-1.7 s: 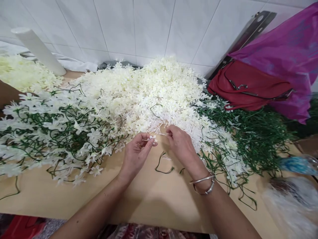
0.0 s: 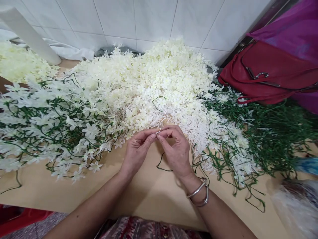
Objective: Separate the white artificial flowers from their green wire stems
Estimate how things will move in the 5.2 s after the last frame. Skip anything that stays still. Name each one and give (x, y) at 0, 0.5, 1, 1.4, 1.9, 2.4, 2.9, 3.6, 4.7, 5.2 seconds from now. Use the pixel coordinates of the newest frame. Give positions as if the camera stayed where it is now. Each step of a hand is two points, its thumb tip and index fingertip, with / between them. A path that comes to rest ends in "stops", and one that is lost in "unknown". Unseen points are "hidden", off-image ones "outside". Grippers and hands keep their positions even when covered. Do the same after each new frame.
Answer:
green forked wire stem: (160, 164) (160, 164) (160, 164) (162, 166) (153, 159) (154, 156) (153, 157) (154, 158) (152, 152) (158, 155)
small white artificial flower: (157, 133) (160, 135) (185, 125) (181, 128) (166, 137) (162, 139) (160, 140) (162, 140) (157, 134) (165, 140)
thin white plastic stamen: (170, 155) (170, 155) (170, 155) (170, 155) (170, 155) (170, 155) (170, 155) (170, 155) (166, 152) (181, 128)
left hand: (158, 135)/(159, 131) (157, 137)/(157, 136) (164, 146)/(168, 142) (164, 148)/(165, 148) (159, 141)/(160, 140) (159, 141)/(159, 142) (160, 141)/(159, 142) (159, 141)/(159, 144) (154, 136)/(153, 136) (159, 144)/(163, 141)
right hand: (160, 134)/(159, 137) (161, 135)/(162, 137) (185, 123)/(189, 125) (179, 126)/(183, 126) (166, 139)/(168, 138) (162, 139)/(164, 139) (160, 139)/(163, 140) (160, 139)/(163, 140) (166, 154)/(172, 154) (183, 130)/(182, 130)

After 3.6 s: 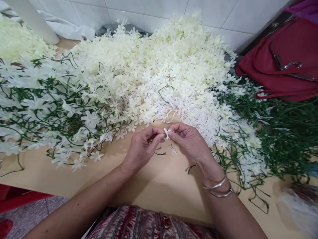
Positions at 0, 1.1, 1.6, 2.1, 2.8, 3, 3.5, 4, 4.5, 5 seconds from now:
green forked wire stem: (158, 152) (155, 146) (162, 149) (155, 143) stops
small white artificial flower: (166, 133) (162, 126) (171, 134) (170, 132) (170, 132) (170, 132) (170, 132) hidden hidden hidden
small white artificial flower: hidden hidden hidden hidden hidden hidden (166, 109) (183, 124) (180, 125) (178, 125)
thin white plastic stamen: (173, 148) (170, 147) (189, 122) (184, 122) (178, 123) (178, 123) (184, 123) hidden hidden hidden
left hand: (163, 135)/(163, 137) (159, 129)/(157, 129) (163, 137)/(168, 135) (163, 115)/(168, 113) (153, 98)/(155, 95) (154, 97)/(156, 97) (168, 104)/(162, 105) (184, 125)/(179, 123) (181, 129)/(183, 122) (174, 129)/(178, 126)
right hand: (166, 133)/(168, 134) (170, 148)/(177, 149) (191, 125)/(190, 124) (188, 124)/(186, 125) (183, 125)/(180, 127) (182, 126)/(180, 127) (189, 124)/(190, 123) (187, 127)/(188, 127) (184, 127)/(182, 129) (180, 127)/(180, 129)

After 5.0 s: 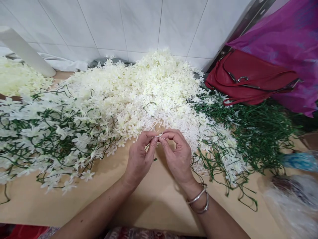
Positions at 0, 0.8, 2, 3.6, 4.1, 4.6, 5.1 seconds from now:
green forked wire stem: (155, 159) (148, 147) (147, 165) (145, 164) (146, 162) hidden hidden
green forked wire stem: (145, 107) (145, 107) (145, 107) (145, 107) (145, 107) (145, 107) (151, 102)
small white artificial flower: hidden (157, 142) (164, 161) (158, 168) (160, 161) hidden hidden
small white artificial flower: (160, 135) (165, 137) (154, 150) (154, 152) (154, 148) hidden hidden
left hand: (156, 139)/(159, 136) (155, 160)/(154, 160) (149, 152)/(150, 153) (150, 153)/(152, 155) (150, 150)/(151, 150) (99, 128)/(87, 108) (150, 103)/(153, 103)
right hand: (162, 137)/(161, 139) (163, 137)/(166, 139) (152, 150)/(157, 152) (152, 150)/(155, 153) (153, 146)/(155, 147) (156, 144)/(156, 145) (157, 144)/(156, 145)

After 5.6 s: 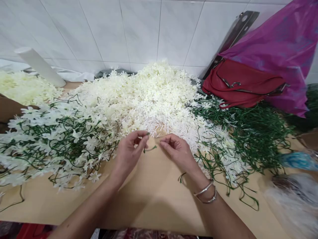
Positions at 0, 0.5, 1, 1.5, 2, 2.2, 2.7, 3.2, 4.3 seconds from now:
green forked wire stem: (145, 146) (149, 167) (149, 170) stops
left hand: (148, 136)/(149, 135) (155, 156)/(158, 156) (155, 155)/(158, 152) (158, 135)/(158, 135) (158, 134)/(159, 135) (156, 134)/(158, 132) (156, 135)/(156, 127) (157, 134)/(156, 128) (159, 137)/(157, 129)
right hand: (161, 142)/(161, 143) (162, 126)/(160, 125) (167, 126)/(168, 129) (175, 129)/(174, 131) (182, 127)/(180, 130) (176, 130)/(173, 132) (165, 133)/(166, 134) (165, 133)/(165, 134) (160, 136)/(159, 135)

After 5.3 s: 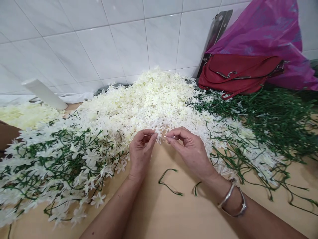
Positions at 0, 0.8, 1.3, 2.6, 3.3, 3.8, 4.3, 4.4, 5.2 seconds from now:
small white artificial flower: (158, 136) (167, 137) (166, 136) (168, 137) (168, 138) (168, 138) (168, 137) (168, 136) (165, 139)
left hand: (157, 134)/(155, 134) (167, 139)/(166, 139) (165, 137)/(164, 137) (166, 140)/(167, 138) (169, 141)/(168, 137) (168, 142)/(167, 137) (168, 142)/(167, 138) (169, 142)/(167, 139) (163, 141)/(163, 138)
right hand: (168, 137)/(166, 137) (169, 138)/(171, 138) (167, 137)/(168, 134) (170, 137)/(171, 139) (169, 137)/(169, 139) (170, 136)/(171, 138) (169, 136)/(173, 137) (168, 137)/(171, 134) (167, 139)/(167, 139)

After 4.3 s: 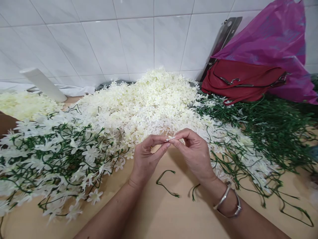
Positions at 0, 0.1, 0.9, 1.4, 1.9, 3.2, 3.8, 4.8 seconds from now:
green forked wire stem: (158, 183) (158, 183) (158, 183) (158, 183) (164, 192) (150, 177) stops
small white artificial flower: (169, 139) (169, 138) (167, 140) (173, 134) (183, 132) (161, 161) (157, 160) (157, 161)
left hand: (169, 144)/(168, 140) (170, 144)/(168, 140) (164, 142)/(165, 140) (161, 139)/(167, 137) (169, 173)/(171, 177) (156, 162)/(155, 163) stops
right hand: (171, 138)/(174, 140) (169, 138)/(173, 136) (169, 141)/(168, 140) (174, 135)/(178, 135) (182, 131)/(187, 132) (159, 160)/(162, 161) (155, 161)/(158, 161) (155, 161)/(159, 160)

